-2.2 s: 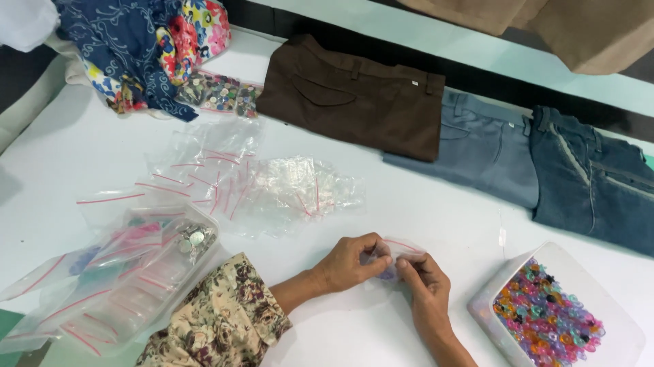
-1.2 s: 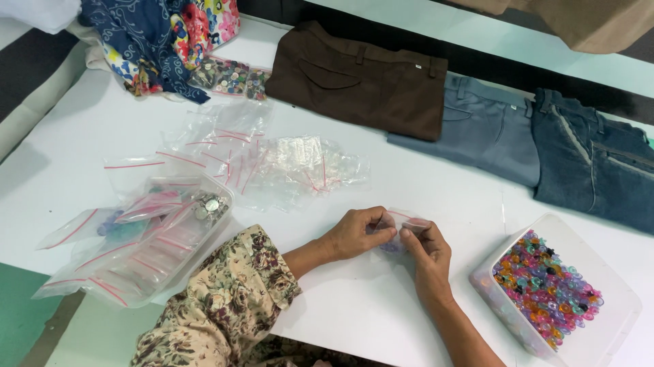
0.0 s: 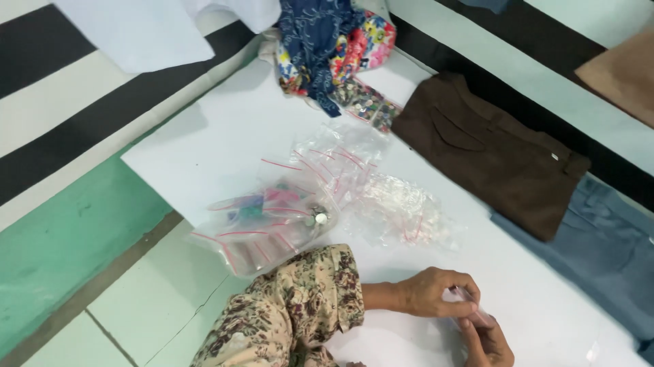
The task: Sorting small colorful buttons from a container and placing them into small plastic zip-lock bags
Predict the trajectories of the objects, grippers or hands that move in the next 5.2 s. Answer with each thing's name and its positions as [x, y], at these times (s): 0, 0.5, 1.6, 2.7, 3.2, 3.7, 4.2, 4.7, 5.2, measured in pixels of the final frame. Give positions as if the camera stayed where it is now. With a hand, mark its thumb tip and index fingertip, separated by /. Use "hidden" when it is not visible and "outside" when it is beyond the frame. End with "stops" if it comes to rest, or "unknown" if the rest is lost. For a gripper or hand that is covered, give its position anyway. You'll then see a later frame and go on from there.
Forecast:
small zip-lock bag of purple buttons: [466, 306] [440, 274] [305, 193] stops
translucent teal button: hidden hidden hidden hidden hidden hidden hidden [482, 332] [469, 327]
left hand: [473, 307]/[474, 305] [346, 345]/[390, 323] [359, 291]/[365, 281] outside outside outside outside [481, 331]/[474, 321] [513, 347]/[516, 331]
right hand: [463, 320]/[465, 310] [438, 278]/[438, 275] [449, 340]/[443, 321] outside outside outside outside [496, 354]/[504, 345] outside/[525, 362]

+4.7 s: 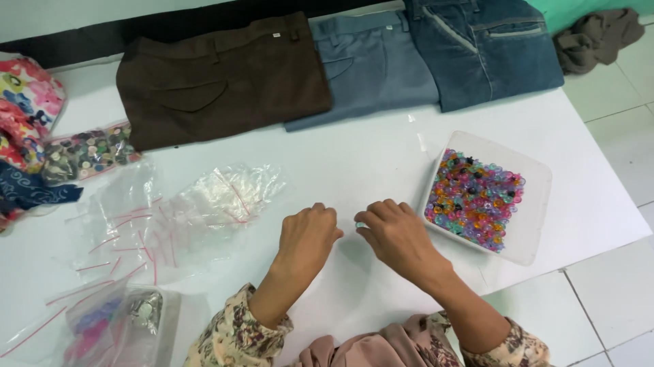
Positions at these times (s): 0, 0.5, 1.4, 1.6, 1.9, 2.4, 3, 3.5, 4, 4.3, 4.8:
translucent teal button: [338, 231] [331, 236] [318, 244] stops
translucent teal button: [360, 224] hidden hidden [341, 237] stops
translucent teal button: hidden hidden hidden hidden [381, 212] [328, 270] hidden hidden hidden hidden [328, 272]
translucent teal button: hidden hidden hidden hidden [466, 188] [347, 262] hidden hidden hidden hidden [344, 262]
left hand: [338, 230]/[327, 231] [359, 220]/[353, 207] [436, 179]/[441, 171] [439, 182]/[445, 175] [379, 216]/[373, 213] [326, 273]/[320, 270] [405, 231]/[416, 228] [454, 223]/[452, 225] [443, 217]/[445, 219] [446, 216]/[447, 218] [376, 215]/[380, 205]
right hand: [363, 229]/[361, 219] [377, 231]/[373, 221] [467, 214]/[460, 203] [465, 205]/[461, 194] [464, 200]/[463, 193] [353, 261]/[347, 256] [471, 227]/[466, 217] [468, 238]/[461, 228] [461, 237]/[456, 226] [459, 231]/[461, 226] [421, 212]/[421, 198]

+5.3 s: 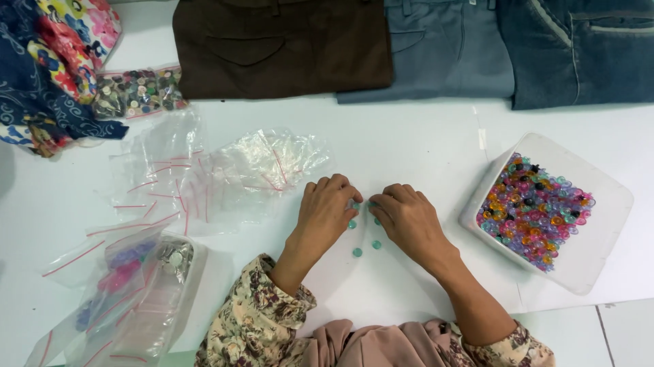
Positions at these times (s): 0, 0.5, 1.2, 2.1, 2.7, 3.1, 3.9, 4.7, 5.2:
translucent teal button: hidden hidden hidden hidden hidden hidden hidden [401, 201] [354, 192]
translucent teal button: hidden hidden hidden hidden hidden hidden hidden [431, 205] [367, 192]
left hand: [353, 211]/[357, 202] [459, 216]/[467, 207] [485, 218]/[488, 223] [364, 285]/[358, 279] [418, 263]/[421, 259] [504, 236]/[504, 252] [500, 230]/[499, 238] [396, 207]/[391, 200] [353, 196]/[347, 190]
right hand: [377, 209]/[375, 202] [504, 221]/[505, 207] [501, 242]/[505, 240] [388, 274]/[389, 265] [470, 276]/[470, 262] [533, 253]/[527, 248] [515, 255]/[515, 251] [434, 212]/[435, 204] [373, 199]/[370, 193]

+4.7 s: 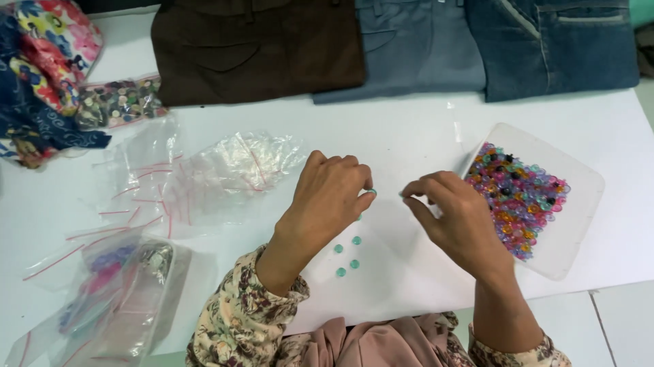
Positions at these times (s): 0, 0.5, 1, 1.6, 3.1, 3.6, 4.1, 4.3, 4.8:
small clear zip-lock bag with red seal: hidden hidden hidden [263, 164] [316, 179] [312, 184] [296, 181] stops
translucent teal button: [373, 192] [333, 187] [329, 187] hidden hidden hidden hidden hidden hidden
translucent teal button: [402, 194] [345, 187] [342, 191] stops
left hand: [368, 198]/[364, 191] [332, 191]/[326, 186] [324, 189]/[321, 178] [258, 195]/[258, 184] [311, 173]/[307, 181] [331, 198]/[318, 159] [318, 194]/[303, 157] stops
right hand: [405, 200]/[404, 192] [351, 193]/[347, 187] [347, 195]/[344, 186] [292, 161]/[288, 142] [319, 195]/[322, 177] [321, 193]/[325, 193] [349, 175]/[351, 167] [349, 187]/[349, 175] [333, 196]/[333, 189]

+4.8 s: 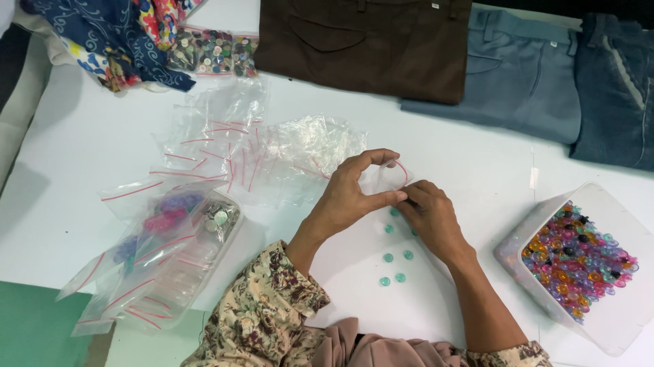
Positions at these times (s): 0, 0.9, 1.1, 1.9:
small clear zip-lock bag with red seal: [383, 179] [395, 188] [395, 188] [389, 180]
translucent teal button: [412, 216] [412, 216] [412, 216] [413, 200]
translucent teal button: [406, 200] [383, 199] [378, 199] [374, 190]
left hand: [404, 198]/[397, 155] [413, 212]/[410, 168] [413, 212]/[410, 168] [409, 204]/[404, 162]
right hand: [396, 202]/[397, 195] [429, 197]/[430, 180] [429, 195]/[429, 181] [413, 206]/[408, 199]

